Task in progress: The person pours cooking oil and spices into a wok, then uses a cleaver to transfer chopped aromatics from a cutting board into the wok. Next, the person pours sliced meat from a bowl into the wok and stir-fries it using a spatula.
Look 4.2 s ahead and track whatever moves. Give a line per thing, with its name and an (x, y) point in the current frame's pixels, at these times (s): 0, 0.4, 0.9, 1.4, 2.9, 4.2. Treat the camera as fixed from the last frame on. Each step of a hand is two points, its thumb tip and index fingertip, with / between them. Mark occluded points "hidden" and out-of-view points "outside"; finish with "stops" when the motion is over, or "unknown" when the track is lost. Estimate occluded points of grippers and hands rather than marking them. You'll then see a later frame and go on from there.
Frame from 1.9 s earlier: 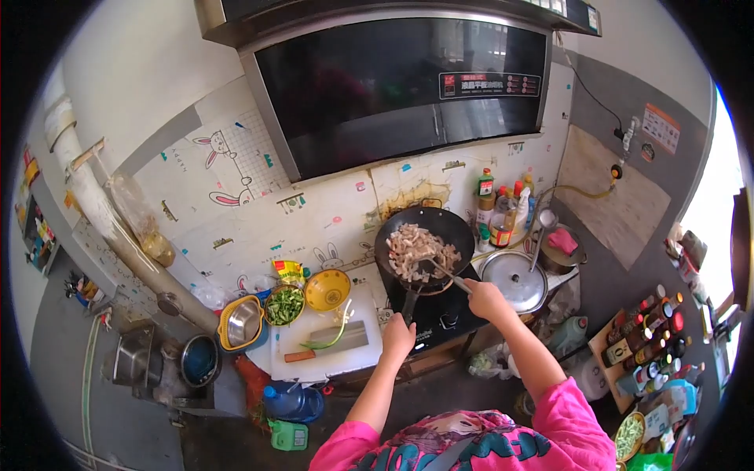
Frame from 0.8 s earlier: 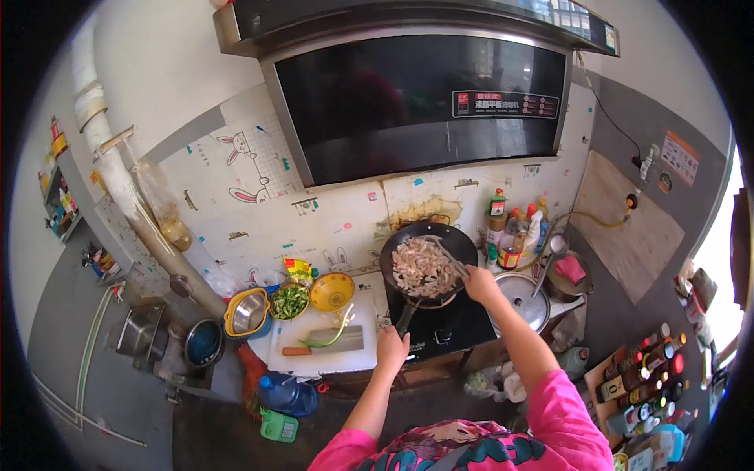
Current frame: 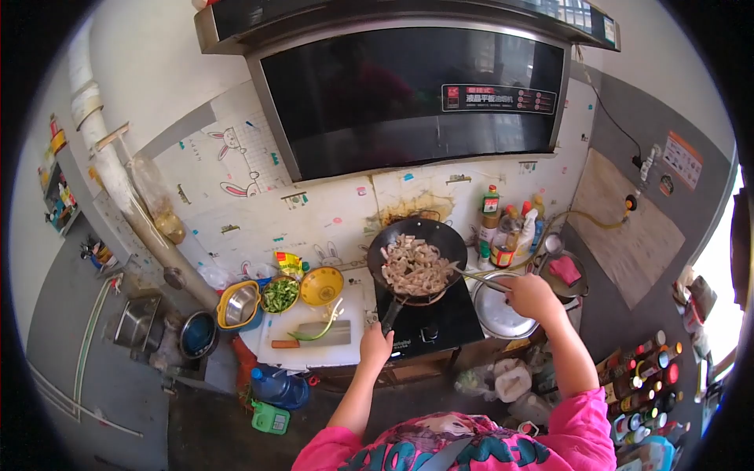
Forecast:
metal spatula: (471, 276) (435, 282) (428, 276) (455, 283) (439, 288) (428, 268)
right hand: (508, 295)/(501, 284) (464, 304)/(460, 290) (437, 293)/(434, 280) (491, 304)/(480, 289) (464, 315)/(457, 299) (426, 276)/(427, 272)

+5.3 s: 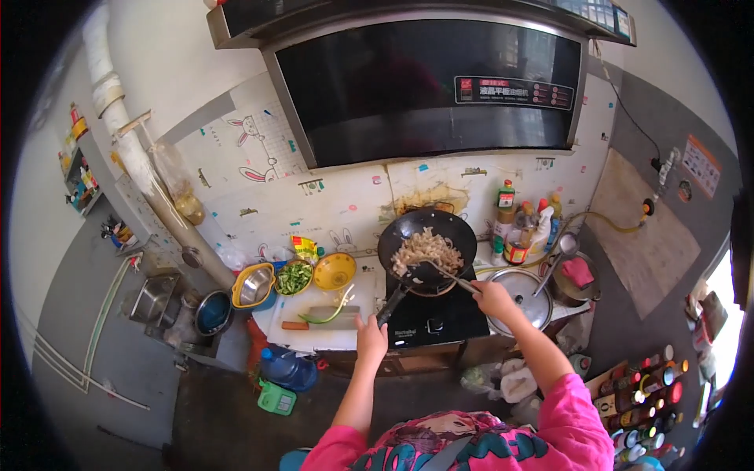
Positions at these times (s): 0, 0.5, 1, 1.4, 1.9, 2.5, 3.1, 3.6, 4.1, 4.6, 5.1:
metal spatula: (448, 276) (440, 265) (474, 270) (461, 271) (434, 266) (477, 268) (438, 269) (435, 273) (467, 278) (442, 274) (427, 270)
right hand: (475, 295)/(472, 283) (446, 281)/(445, 272) (508, 290)/(498, 278) (488, 294)/(481, 283) (440, 280)/(439, 269) (513, 285)/(505, 274) (450, 286)/(448, 273) (447, 296)/(445, 284) (499, 296)/(490, 285) (461, 297)/(459, 283) (433, 284)/(434, 277)

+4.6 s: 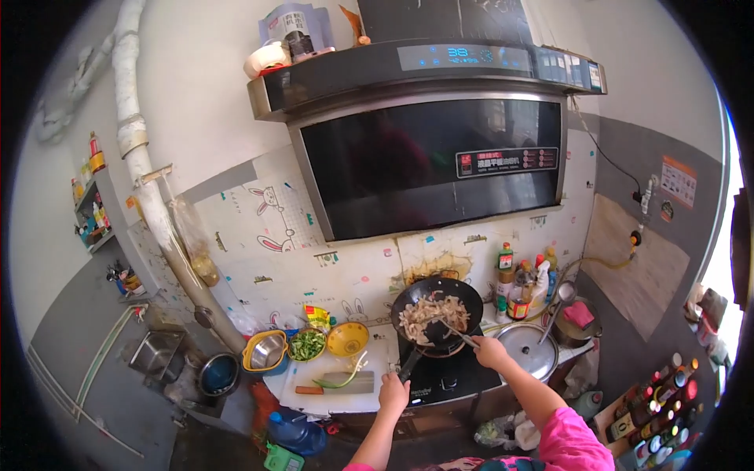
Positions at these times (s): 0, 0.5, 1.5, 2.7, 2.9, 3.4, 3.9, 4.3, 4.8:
metal spatula: (455, 332) (440, 331) (452, 338) (454, 338) (468, 333) (464, 326) (449, 325) (471, 332) (455, 334)
right hand: (474, 350)/(471, 339) (447, 342)/(447, 336) (473, 350)/(469, 344) (480, 356)/(473, 347) (494, 346)/(486, 337) (485, 343)/(483, 335) (460, 341)/(458, 334) (492, 347)/(488, 338) (470, 344)/(467, 338)

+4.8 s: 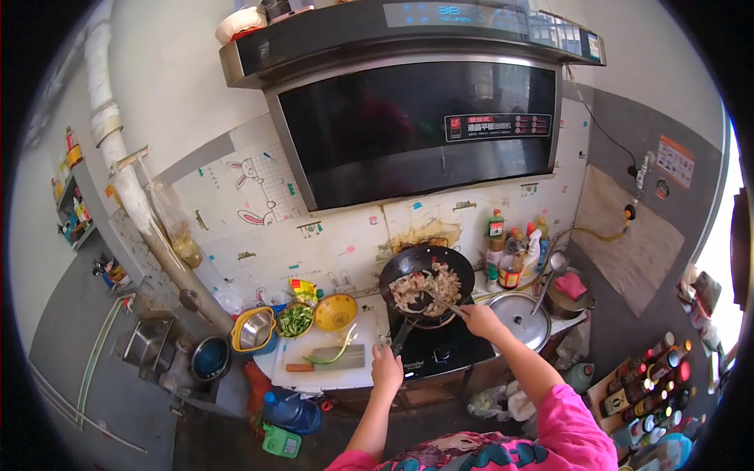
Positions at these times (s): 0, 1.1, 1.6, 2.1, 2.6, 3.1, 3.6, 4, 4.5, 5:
metal spatula: (448, 305) (480, 297) (444, 295) (438, 300) (481, 286) (451, 282) (443, 282) (455, 306) (469, 308) (454, 283)
right hand: (463, 315)/(460, 309) (510, 305)/(504, 299) (458, 309)/(458, 302) (448, 316)/(449, 311) (512, 294)/(506, 291) (470, 296)/(468, 290) (455, 295)/(452, 287) (471, 319)/(467, 313) (501, 313)/(497, 312) (461, 295)/(461, 290)

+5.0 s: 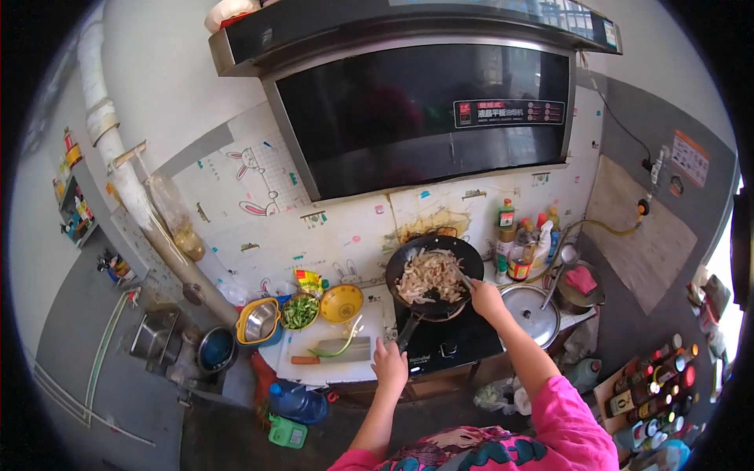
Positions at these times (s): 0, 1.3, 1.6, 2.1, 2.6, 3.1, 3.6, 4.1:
metal spatula: (463, 278) (454, 292) (438, 303) (422, 304) (390, 307) (407, 305) (425, 301) (434, 312)
left hand: (405, 353)/(394, 344) (407, 352)/(395, 346) (433, 355)/(422, 349) (415, 326)/(410, 324) (366, 324)/(361, 328) (393, 326)/(382, 328) (417, 321)/(408, 324) (445, 347)/(430, 340)
right hand: (470, 290)/(470, 285) (463, 305)/(462, 298) (432, 336)/(436, 327) (427, 357)/(449, 330) (428, 361)/(443, 336) (423, 361)/(440, 335) (422, 360)/(443, 337) (434, 326)/(433, 324)

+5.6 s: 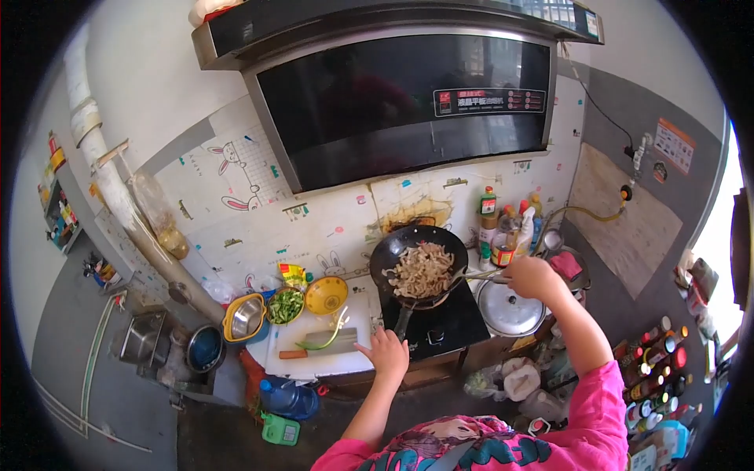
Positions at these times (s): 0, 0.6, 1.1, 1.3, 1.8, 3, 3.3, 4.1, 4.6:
metal spatula: (476, 277) (438, 268) (448, 292) (468, 276) (440, 282) (471, 273) (448, 262) (466, 273) (431, 290)
right hand: (514, 285)/(510, 280) (442, 278)/(442, 271) (470, 308)/(462, 296) (498, 292)/(492, 284) (459, 300)/(457, 290) (506, 283)/(499, 277) (465, 278)/(463, 269) (497, 286)/(493, 280) (456, 304)/(453, 299)

